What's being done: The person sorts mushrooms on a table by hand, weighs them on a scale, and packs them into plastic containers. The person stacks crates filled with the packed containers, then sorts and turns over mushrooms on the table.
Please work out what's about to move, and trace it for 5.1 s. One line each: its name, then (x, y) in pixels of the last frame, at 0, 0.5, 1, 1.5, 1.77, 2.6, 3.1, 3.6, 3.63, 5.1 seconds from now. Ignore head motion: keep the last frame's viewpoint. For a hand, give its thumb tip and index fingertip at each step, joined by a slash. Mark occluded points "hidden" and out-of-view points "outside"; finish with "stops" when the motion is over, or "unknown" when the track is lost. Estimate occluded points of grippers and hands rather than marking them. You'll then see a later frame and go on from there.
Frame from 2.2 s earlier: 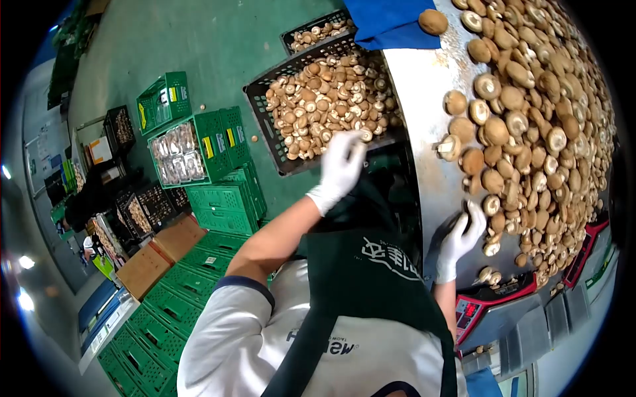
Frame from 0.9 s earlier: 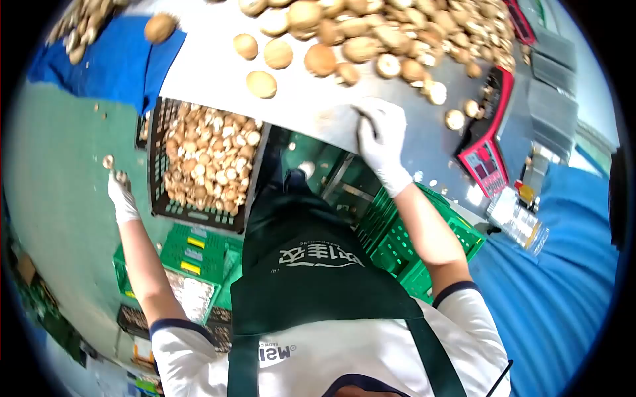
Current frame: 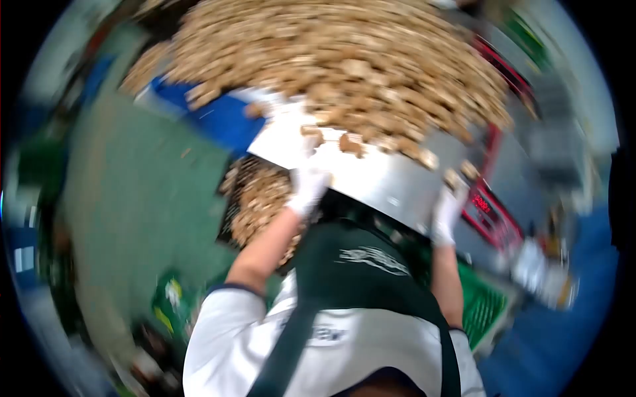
clear plastic container: hidden (566, 151) (566, 151) (556, 143) (558, 144) (523, 190) stops
pale mushroom: (312, 120) (312, 120) (312, 120) (312, 120) (312, 120) (302, 106) (282, 147) (279, 215) (279, 219) hidden
left hand: (322, 163)/(310, 137) (333, 155)/(314, 138) (324, 175)/(298, 157) (319, 193)/(294, 179) (319, 195)/(295, 180) (318, 122)/(308, 113) (288, 144)/(281, 143) (282, 213)/(280, 212) (281, 216)/(279, 215) (322, 157)/(302, 136)
right hand: (447, 188)/(457, 175) (427, 140)/(436, 126) (541, 124)/(544, 113) (574, 151)/(574, 155) (576, 154)/(573, 160) (524, 226)/(531, 217) (429, 169)/(428, 151) (382, 104)/(382, 89) (381, 103)/(382, 89) (368, 143)/(361, 125)

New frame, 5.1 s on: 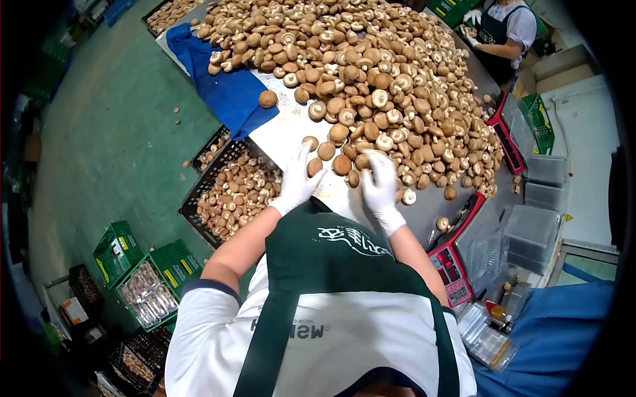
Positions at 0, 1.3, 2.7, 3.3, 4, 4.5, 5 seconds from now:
small round brown mushroom: (310, 144) (306, 142) (214, 147) hidden hidden hidden hidden
large orange-brown mushroom: (342, 165) (360, 166) (344, 189) (306, 198) hidden hidden hidden
handful of brown mushrooms: hidden (297, 162) hidden (299, 210) (310, 180) (328, 148) (321, 142)
left hand: (320, 169)/(309, 143) (299, 144)/(307, 149) (205, 141)/(212, 141) (298, 184)/(315, 197) (309, 165)/(318, 161) (340, 135)/(335, 119) (324, 127)/(326, 128)
right hand: (369, 173)/(370, 155) (369, 163)/(367, 155) (349, 188)/(349, 178) (344, 171)/(345, 156) (389, 165)/(378, 156) (371, 168)/(374, 155) (377, 171)/(385, 159)

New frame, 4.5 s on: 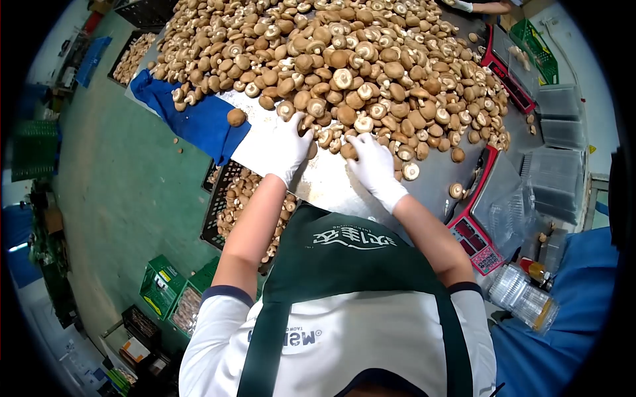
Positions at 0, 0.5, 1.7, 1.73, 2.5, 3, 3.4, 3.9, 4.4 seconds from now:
handful of brown mushrooms: (307, 147) (297, 144) (514, 223) (514, 223) (507, 222) stops
handful of brown mushrooms: hidden hidden hidden hidden (329, 153) (322, 179) (321, 184) (324, 192) (311, 184)
left hand: (312, 131)/(303, 116) (290, 132)/(295, 131) (512, 233)/(529, 208) (509, 234)/(527, 210) (325, 154)/(328, 143) (312, 166)/(326, 156) (314, 167)/(323, 165) (314, 165)/(333, 168) (295, 165)/(314, 163)
right hand: (354, 157)/(353, 142) (358, 160)/(362, 146) (519, 228)/(527, 217) (522, 227)/(529, 216) (362, 132)/(363, 114) (344, 120)/(344, 105) (363, 134)/(360, 120) (338, 172)/(332, 164) (362, 107)/(359, 92)

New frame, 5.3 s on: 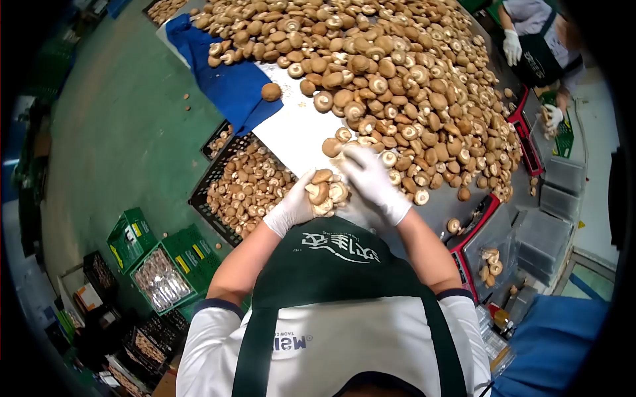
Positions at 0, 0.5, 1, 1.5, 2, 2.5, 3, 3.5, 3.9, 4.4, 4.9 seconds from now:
handful of brown mushrooms: (326, 192) (304, 192) (332, 196) (434, 219) (495, 278) (493, 262) stops
handful of brown mushrooms: hidden hidden hidden hidden hidden (392, 195) (373, 213) (378, 219) (379, 215) (354, 204) (208, 141)
left hand: (312, 166)/(338, 175) (282, 167)/(313, 174) (329, 194)/(342, 172) (448, 228)/(453, 216) (494, 281)/(513, 270) (397, 211)/(400, 210) (378, 197)/(386, 205) (388, 203)/(391, 212) (383, 202)/(391, 201) (353, 196)/(358, 194) (207, 143)/(213, 148)
right hand: (344, 166)/(343, 150) (372, 130)/(370, 120) (360, 196)/(360, 177) (455, 235)/(471, 219) (494, 284)/(505, 276) (439, 188)/(442, 180) (411, 190)/(418, 180) (410, 205)/(418, 194) (416, 210)/(417, 190) (377, 208)/(378, 186) (364, 211)/(361, 194)

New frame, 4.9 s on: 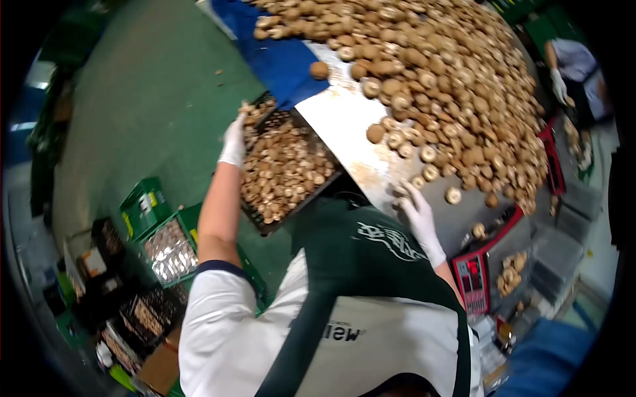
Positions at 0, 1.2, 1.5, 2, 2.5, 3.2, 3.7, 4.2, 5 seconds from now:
handful of brown mushrooms: (246, 112) (309, 141) (256, 107) (327, 156) (375, 151) (386, 180) (400, 189) (403, 194) (397, 182)
round tan mushroom: (376, 133) (376, 133) (376, 133) (376, 133) (378, 148) hidden hidden hidden hidden
left hand: (245, 113)/(250, 120) (305, 125)/(317, 132) (252, 97)/(254, 107) (330, 137)/(335, 144) (385, 158)/(380, 143) (390, 171)/(398, 169) (404, 177)/(413, 179) (408, 183)/(412, 191) (399, 165)/(406, 181)
right hand: (402, 201)/(400, 184) (388, 152)/(389, 124) (412, 148)/(417, 127) (415, 142)/(417, 123) (427, 168)/(427, 149) (442, 176)/(449, 163) (447, 188)/(455, 176) (434, 190)/(442, 173) (478, 176)/(476, 163)

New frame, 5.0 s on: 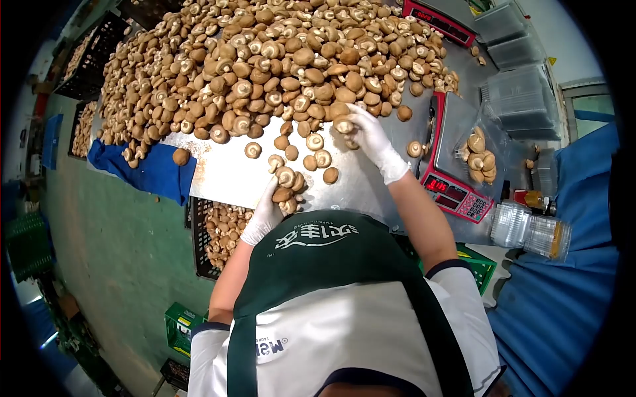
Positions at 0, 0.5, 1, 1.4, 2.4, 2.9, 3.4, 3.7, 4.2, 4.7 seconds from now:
handful of brown mushrooms: (287, 189) (354, 163) (513, 160) (504, 165) hidden hidden hidden hidden hidden hidden
brown mushroom: (345, 126) (387, 151) (517, 190) (504, 197) hidden hidden hidden hidden hidden hidden
brown mushroom: hidden hidden hidden hidden hidden hidden (423, 197) (502, 204) (385, 189) hidden
left hand: (276, 176)/(296, 179) (352, 157)/(363, 149) (512, 176)/(514, 149) (501, 169)/(508, 157) (374, 197)/(380, 175) (380, 188)/(383, 168) (387, 198)/(388, 183) (378, 201)/(380, 187) (381, 196)/(390, 172) (487, 116)/(474, 106)
right hand: (349, 117)/(341, 106) (403, 155)/(389, 138) (514, 193)/(522, 184) (503, 192)/(513, 180) (441, 165)/(449, 147) (513, 163)/(521, 150) (423, 198)/(427, 184) (506, 204)/(507, 197) (384, 191)/(392, 176) (496, 180)/(509, 168)

